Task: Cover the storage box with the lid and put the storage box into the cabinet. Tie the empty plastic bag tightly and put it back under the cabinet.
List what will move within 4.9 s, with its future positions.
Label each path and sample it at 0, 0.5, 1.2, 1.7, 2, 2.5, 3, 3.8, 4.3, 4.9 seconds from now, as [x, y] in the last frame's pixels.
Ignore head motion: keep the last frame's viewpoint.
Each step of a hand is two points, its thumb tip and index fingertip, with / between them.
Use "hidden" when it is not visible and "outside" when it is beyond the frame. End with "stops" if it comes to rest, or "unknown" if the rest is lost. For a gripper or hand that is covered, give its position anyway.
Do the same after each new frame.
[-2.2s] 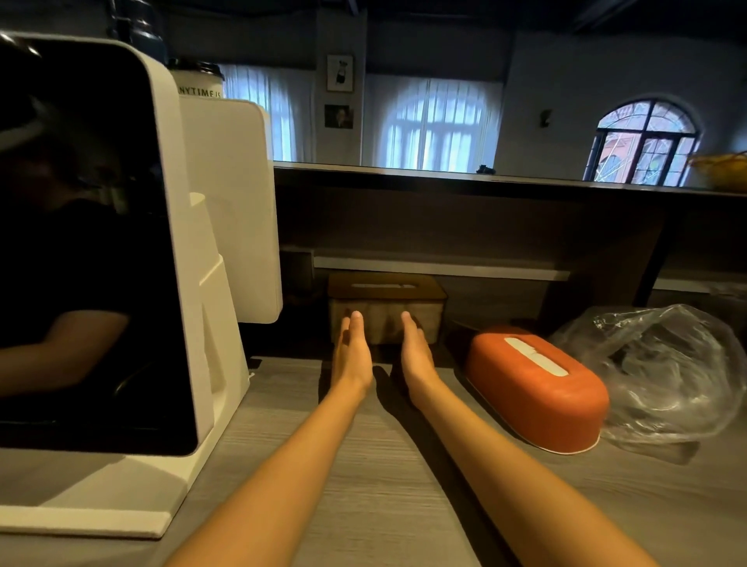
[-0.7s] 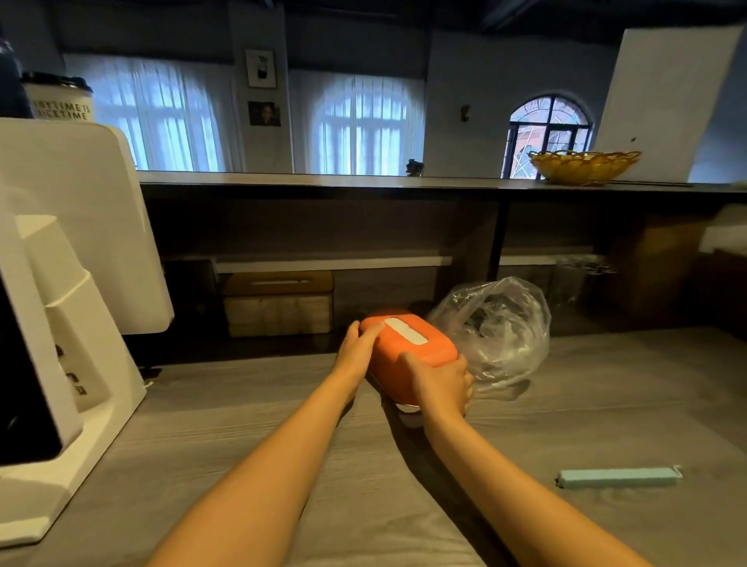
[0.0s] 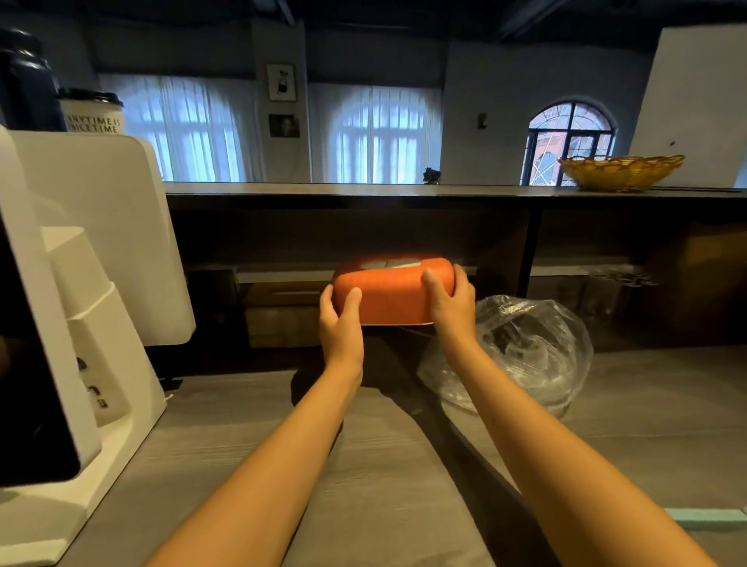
orange storage box: [393, 292] [412, 314] [400, 316] stops
clear plastic bag: [519, 354] [519, 354] [519, 354] [519, 354] [512, 363] [517, 353] [613, 412] [670, 447] [631, 541] outside
light blue sealing clip: [705, 518] [705, 518] [705, 518] [705, 518] [705, 518] [705, 518] [705, 518] [705, 518] [660, 518] [636, 469]
left hand: [353, 287]/[331, 286] [382, 310]/[389, 321] [384, 314]/[390, 330] [404, 308]/[411, 314] [455, 340]/[454, 350] [496, 348]/[524, 365] [643, 423]/[572, 350] [670, 428]/[619, 395] [566, 451]/[581, 413] [629, 425]/[617, 438]
right hand: [425, 268]/[448, 265] [443, 299]/[455, 301] [426, 317]/[422, 329] [444, 287]/[425, 294] [518, 333]/[562, 324] [514, 346]/[518, 346] [562, 347]/[550, 344] [660, 418]/[598, 420] [680, 528]/[662, 486] [653, 489]/[618, 480]

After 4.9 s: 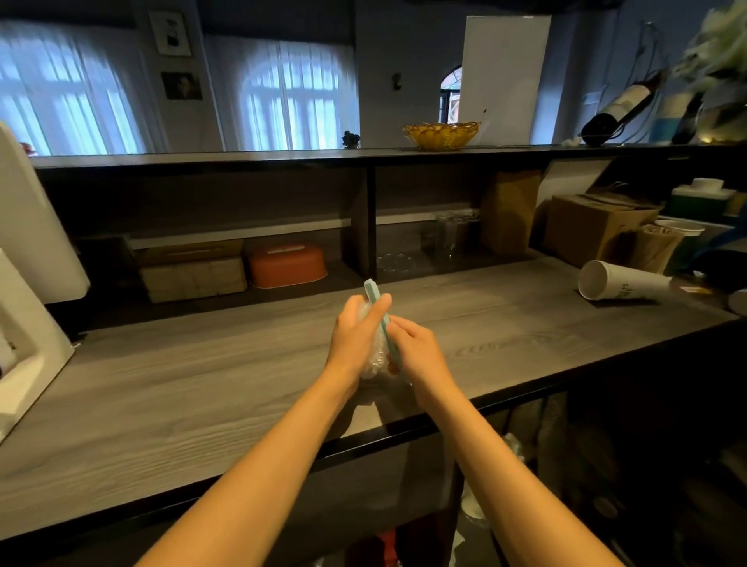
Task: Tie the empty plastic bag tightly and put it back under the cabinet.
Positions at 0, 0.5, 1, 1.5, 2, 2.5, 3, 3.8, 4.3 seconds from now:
clear plastic bag: [375, 348] [311, 352] [281, 384] [322, 395] [312, 386] [235, 347] [258, 337] [276, 361] [251, 347]
light blue sealing clip: [382, 316] [306, 310] [348, 336] [312, 376] [290, 367] [314, 361] [255, 274] [291, 385] [253, 374]
left hand: [380, 293]/[381, 304] [284, 301]/[287, 302] [279, 300]/[301, 325] [330, 329]/[340, 343] [288, 319]/[303, 339] [193, 308]/[209, 313] [215, 296]/[232, 295] [290, 389]/[286, 334] [263, 350]/[270, 319]
right hand: [387, 323]/[366, 320] [347, 322]/[350, 308] [356, 278]/[348, 268] [322, 309]/[318, 319] [323, 304]/[323, 302] [331, 304]/[319, 298] [263, 288]/[258, 266] [273, 302]/[270, 294] [244, 368]/[244, 312]

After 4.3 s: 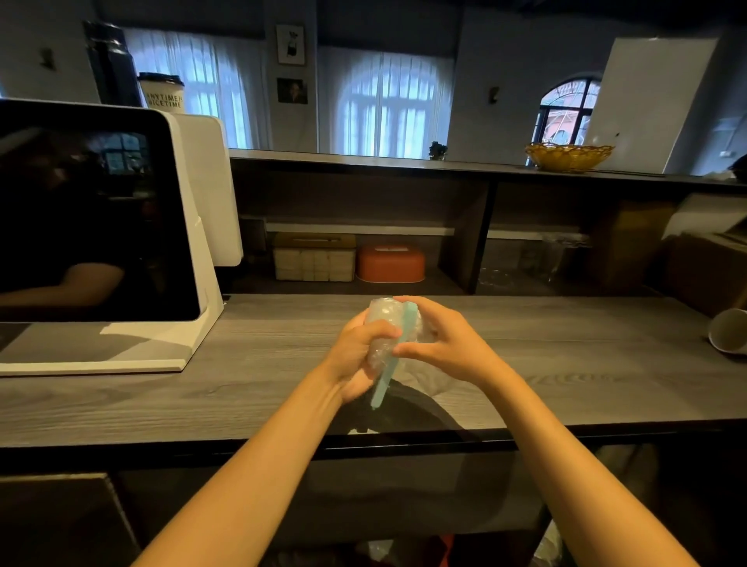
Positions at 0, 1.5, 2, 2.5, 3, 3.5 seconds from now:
clear plastic bag: [391, 331] [404, 323] [328, 351] [154, 412] outside outside
light blue sealing clip: [394, 354] [404, 317] [326, 341] [136, 398] outside outside
left hand: [406, 335]/[410, 309] [386, 337]/[388, 340] [287, 360]/[302, 358] [100, 398]/[107, 399] outside outside
right hand: [389, 348]/[389, 300] [405, 309]/[406, 302] [326, 338]/[334, 324] [181, 399]/[188, 386] outside outside

